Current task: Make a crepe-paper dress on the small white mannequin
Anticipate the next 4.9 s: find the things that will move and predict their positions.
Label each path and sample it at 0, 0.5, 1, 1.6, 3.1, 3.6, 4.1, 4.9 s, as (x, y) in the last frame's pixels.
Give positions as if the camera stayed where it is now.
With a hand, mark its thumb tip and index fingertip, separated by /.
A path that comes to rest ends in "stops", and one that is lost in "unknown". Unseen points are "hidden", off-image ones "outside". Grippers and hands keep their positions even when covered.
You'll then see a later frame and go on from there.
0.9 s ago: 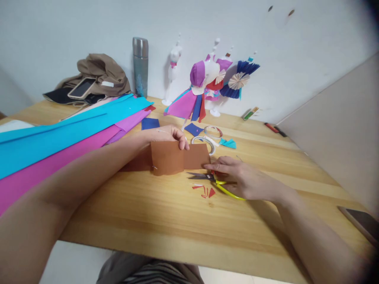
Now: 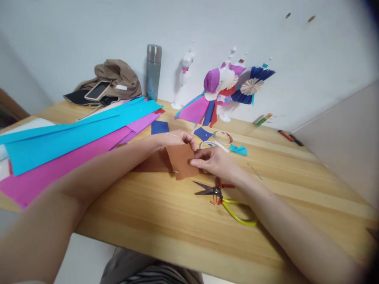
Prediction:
left hand: (193, 155)/(194, 151) (196, 141)/(197, 145) (189, 150)/(191, 152) (184, 152)/(183, 150) (184, 157)/(183, 155) stops
right hand: (187, 160)/(197, 167) (184, 159)/(198, 167) (185, 158)/(197, 166) (188, 155)/(198, 163) (185, 163)/(197, 165) (185, 170)/(188, 166) (184, 152)/(194, 159) (223, 179)/(220, 177)

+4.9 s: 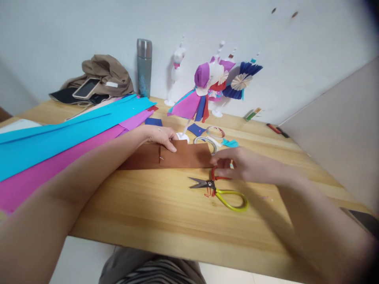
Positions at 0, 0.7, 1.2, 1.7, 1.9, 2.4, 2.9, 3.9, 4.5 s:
scissors with red and yellow handles: (216, 189) (225, 178) (228, 187) (210, 183) (206, 180) (202, 176) (205, 179) (195, 170) (195, 170)
left hand: (176, 155)/(178, 154) (175, 154)/(178, 153) (172, 148)/(177, 148) stops
right hand: (216, 173)/(213, 171) (232, 186)/(220, 172) (240, 172)/(214, 189) (215, 164)/(197, 184) (211, 164)/(193, 181) (209, 161)/(191, 176) (208, 164)/(193, 176) (199, 155)/(185, 169) (199, 156)/(185, 170)

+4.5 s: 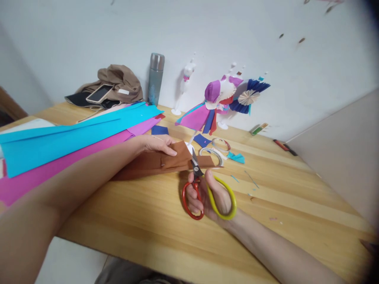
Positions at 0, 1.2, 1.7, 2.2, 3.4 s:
scissors with red and yellow handles: (203, 183) (200, 176) (198, 174) (202, 172) (198, 175)
right hand: (206, 168)/(190, 181) (201, 160)/(188, 175) (196, 157)/(186, 172) (202, 158)/(191, 171) (194, 158)/(184, 175)

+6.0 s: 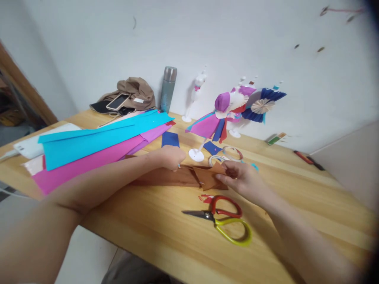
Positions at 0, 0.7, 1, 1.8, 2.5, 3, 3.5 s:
long brown crepe paper strip: (160, 177) (112, 142) (118, 145) stops
small brown crepe paper piece: (211, 177) (212, 178) (206, 168) (204, 161) (204, 164) stops
left hand: (174, 170)/(176, 168) (131, 134)/(132, 132) (172, 140)/(168, 138) (209, 161)/(203, 161) (204, 164)/(210, 166) (202, 163)/(210, 165) unknown
right hand: (214, 175)/(224, 180) (217, 175)/(226, 180) (209, 170)/(214, 173) (216, 163)/(221, 163) (202, 177)/(199, 181) (203, 177)/(200, 179) (205, 177)/(202, 183)

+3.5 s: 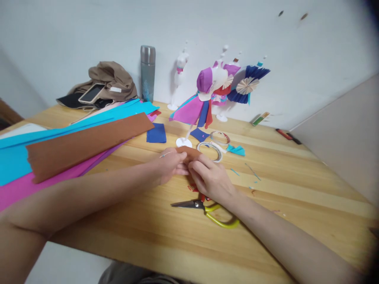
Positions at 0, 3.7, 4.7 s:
small brown crepe paper piece: (190, 155) (190, 164) (204, 155)
right hand: (192, 167)/(190, 173) (189, 166)/(183, 166) (210, 151)/(208, 155)

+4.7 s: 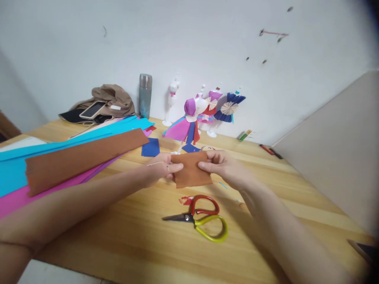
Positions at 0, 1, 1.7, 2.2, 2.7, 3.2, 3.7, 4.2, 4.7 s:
small brown crepe paper piece: (192, 169) (188, 164) (186, 173) (191, 167) (185, 170) (188, 170) (185, 172) (185, 174) (187, 178)
right hand: (195, 166)/(195, 169) (197, 157)/(199, 155) (197, 161)/(196, 161) (203, 154)/(196, 153) (193, 159)/(195, 162) (201, 149)/(194, 162) (188, 162)/(190, 165) (187, 162)/(189, 166) (185, 162)/(191, 170)

